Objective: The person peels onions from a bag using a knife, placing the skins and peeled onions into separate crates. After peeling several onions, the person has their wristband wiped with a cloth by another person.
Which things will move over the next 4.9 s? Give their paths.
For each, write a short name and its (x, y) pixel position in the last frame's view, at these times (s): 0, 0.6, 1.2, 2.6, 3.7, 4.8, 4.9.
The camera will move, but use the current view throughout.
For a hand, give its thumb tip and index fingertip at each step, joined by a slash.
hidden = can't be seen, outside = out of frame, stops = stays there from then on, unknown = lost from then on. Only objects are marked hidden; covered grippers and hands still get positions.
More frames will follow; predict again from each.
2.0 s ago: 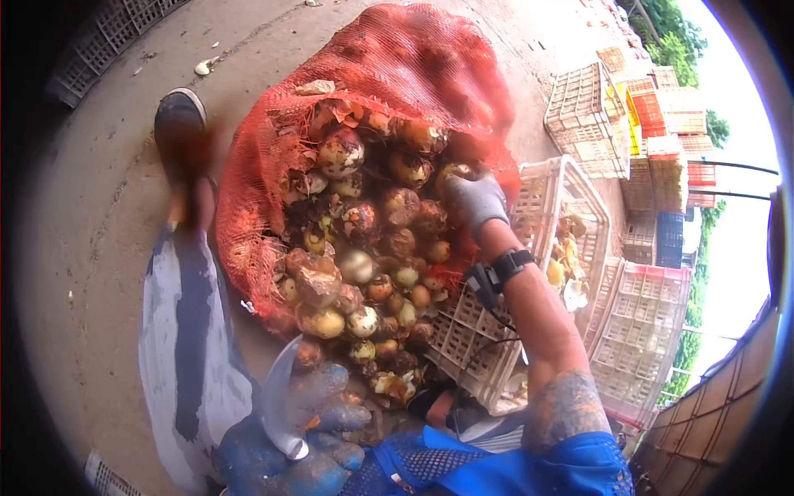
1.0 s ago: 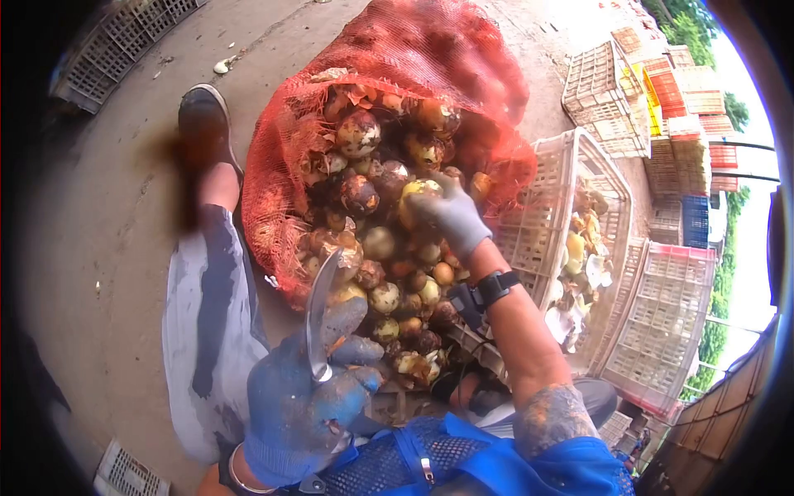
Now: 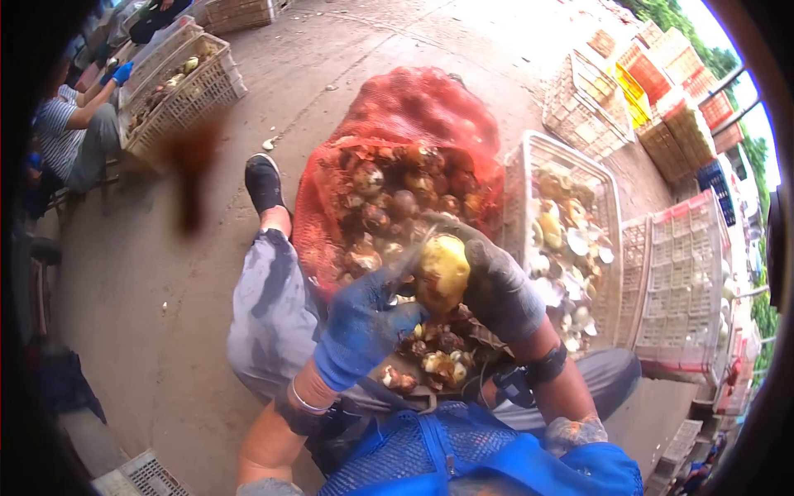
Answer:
curved knife: (407, 263) (487, 378) (457, 345) (495, 376) hidden (464, 380) (462, 379)
large yellow onion: (442, 270) (525, 339) (514, 349) (538, 325) (495, 348) (498, 367) (495, 368)
left hand: (414, 309)/(413, 251) (454, 385)/(483, 347) (453, 351)/(459, 304) (468, 384)/(490, 345) (468, 372)/(474, 310) (451, 361)/(474, 329) (451, 360)/(477, 329)
right hand: (475, 243)/(435, 221) (498, 367)/(546, 306) (544, 342)/(510, 306) (583, 312)/(531, 285) (540, 353)/(509, 293) (515, 350)/(490, 325) (513, 353)/(488, 325)

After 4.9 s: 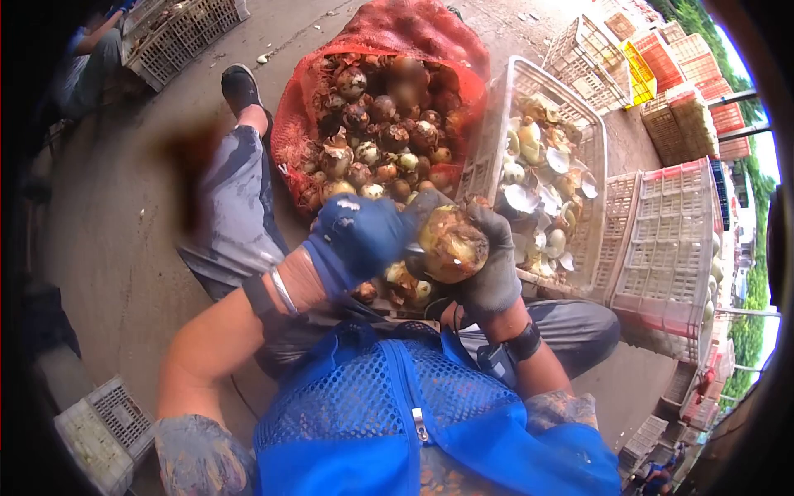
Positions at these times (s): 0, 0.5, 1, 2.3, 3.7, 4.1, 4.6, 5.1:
curved knife: (412, 248) hidden hidden hidden (411, 193) (449, 201) (412, 165) (389, 160)
large yellow onion: (452, 243) (448, 236) (466, 227) (495, 226) (446, 242) (485, 253) (443, 253) (477, 251)
left hand: (401, 225)/(431, 185) (418, 249)/(424, 201) (417, 247)/(427, 219) (392, 238)/(414, 219) (425, 212)/(435, 206) (463, 241)/(467, 217) (438, 209)/(438, 196) (417, 190)/(405, 132)
right hand: (471, 220)/(446, 196) (463, 217)/(445, 193) (457, 241)/(482, 197) (516, 212)/(484, 200) (463, 220)/(456, 186) (506, 245)/(487, 208) (461, 240)/(455, 201) (495, 249)/(470, 230)

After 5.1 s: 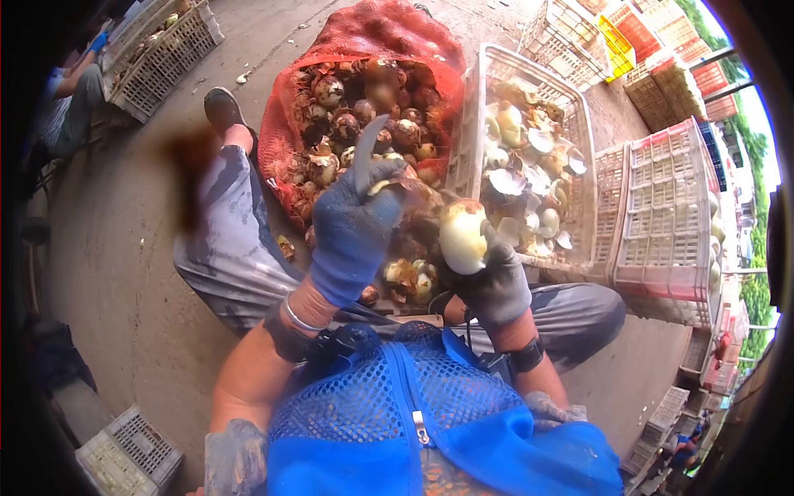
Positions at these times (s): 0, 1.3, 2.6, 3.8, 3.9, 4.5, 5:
curved knife: (363, 159) (385, 175) (384, 183) (412, 245) (405, 202) (430, 250) (353, 174)
large yellow onion: (463, 237) (465, 239) (474, 242) (449, 247) (442, 261) (455, 244) (456, 247)
left hand: (394, 184)/(376, 130) (382, 203)/(390, 174) (375, 203)/(373, 171) (405, 216)/(429, 188) (387, 197)/(399, 181) (398, 240)/(426, 217) (355, 184)/(352, 165)
right hand: (480, 232)/(454, 217) (477, 242)/(462, 198) (481, 247)/(480, 191) (472, 243)/(435, 229) (467, 253)/(431, 237) (488, 227)/(443, 226) (473, 244)/(454, 209)

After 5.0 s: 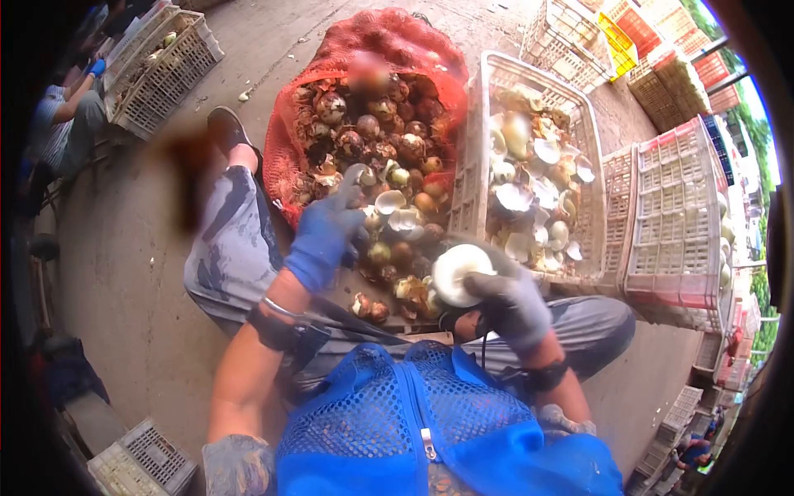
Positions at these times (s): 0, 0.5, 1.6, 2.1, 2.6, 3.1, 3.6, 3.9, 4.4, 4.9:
curved knife: (357, 198) (268, 160) (322, 142) (357, 140) (369, 141) (312, 135) (249, 133) (233, 160) (226, 134) (212, 159)
large yellow onion: (462, 274) hidden hidden hidden (579, 119) (730, 174) hidden hidden hidden hidden
left hand: (360, 209)/(356, 188) (296, 169)/(296, 155) (341, 158)/(339, 155) (377, 150)/(366, 155) (381, 161)/(380, 156) (342, 197)/(345, 190) (268, 148)/(274, 137) (236, 166)/(245, 148) (233, 135)/(253, 130) (217, 149)/(222, 146)
right hand: (478, 272)/(459, 234) (568, 14)/(529, 11) (560, 77)/(562, 77) (551, 116)/(563, 122) (590, 109)/(589, 107) (741, 189)/(728, 170) (569, 142)/(547, 128) (495, 74)/(461, 64) (428, 93)/(424, 100) (438, 113)/(442, 113)

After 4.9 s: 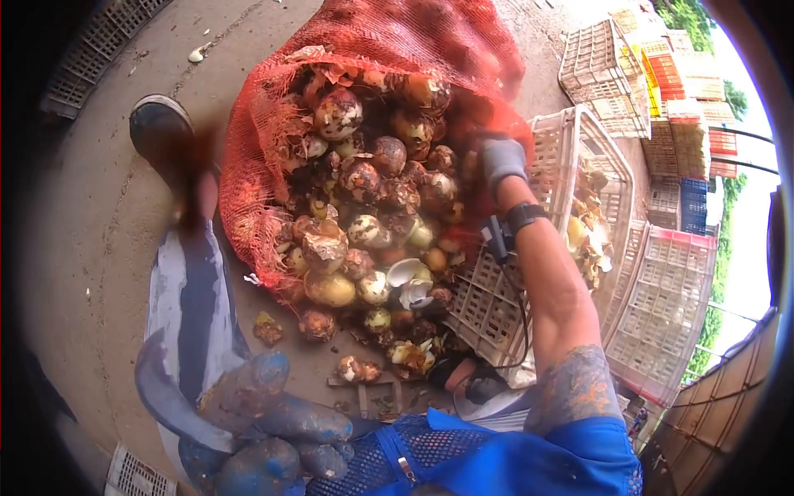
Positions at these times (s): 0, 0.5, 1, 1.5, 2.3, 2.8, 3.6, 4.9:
curved knife: (180, 407) (183, 414) (222, 402) (411, 363) (520, 486) (486, 452) hidden (552, 439)
golden onion: hidden hidden (459, 184) (491, 355) (563, 479) (534, 484) (571, 448) (574, 443)
left hand: (183, 398)/(164, 311) (206, 364)/(181, 291) (271, 382)/(234, 298) (436, 426)/(403, 314) (487, 491)/(540, 474) (484, 442)/(526, 429) (545, 453)/(578, 432) (543, 433)/(581, 416)
right hand: (478, 145)/(480, 142) (458, 177)/(462, 170) (457, 191)/(461, 187) (540, 374)/(492, 263) outside/(597, 438) outside/(545, 438) (571, 478)/(600, 410) (581, 459)/(593, 407)

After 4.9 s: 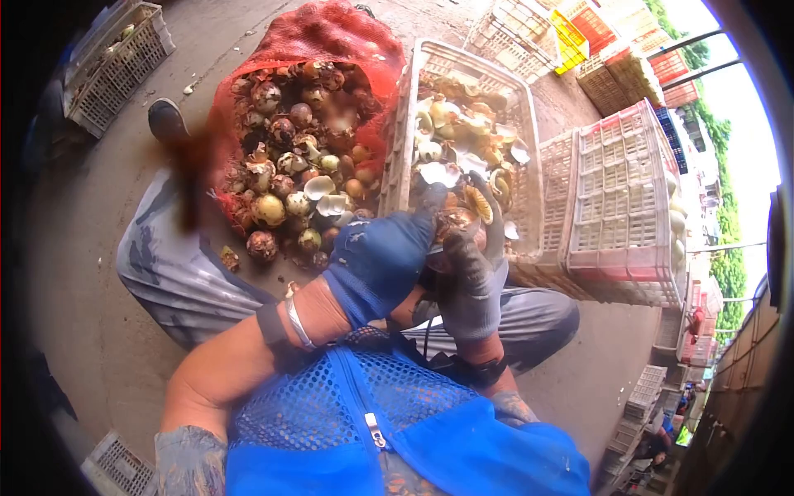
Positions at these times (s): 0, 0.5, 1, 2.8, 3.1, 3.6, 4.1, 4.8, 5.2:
curved knife: (433, 249) (439, 245) (420, 201) (415, 236) (396, 180) (406, 210) (449, 193) (446, 223) (464, 169)
golden onion: (454, 236) (506, 263) (450, 234) (464, 249) (431, 265) (435, 254) (469, 256) (449, 260) (470, 265)
left hand: (420, 246)/(433, 188) (415, 235)/(433, 214) (439, 259)/(442, 218) (390, 219)/(405, 200) (413, 216)/(417, 177) (406, 243)/(414, 225) (458, 237)/(464, 169) (422, 206)/(456, 195) (455, 200)/(470, 179)
right hand: (460, 239)/(466, 194) (547, 258)/(512, 230) (461, 241)/(466, 199) (440, 266)/(452, 231) (464, 247)/(431, 223) (464, 246)/(430, 232) (489, 254)/(460, 238) (477, 265)/(443, 241) (491, 277)/(464, 249)

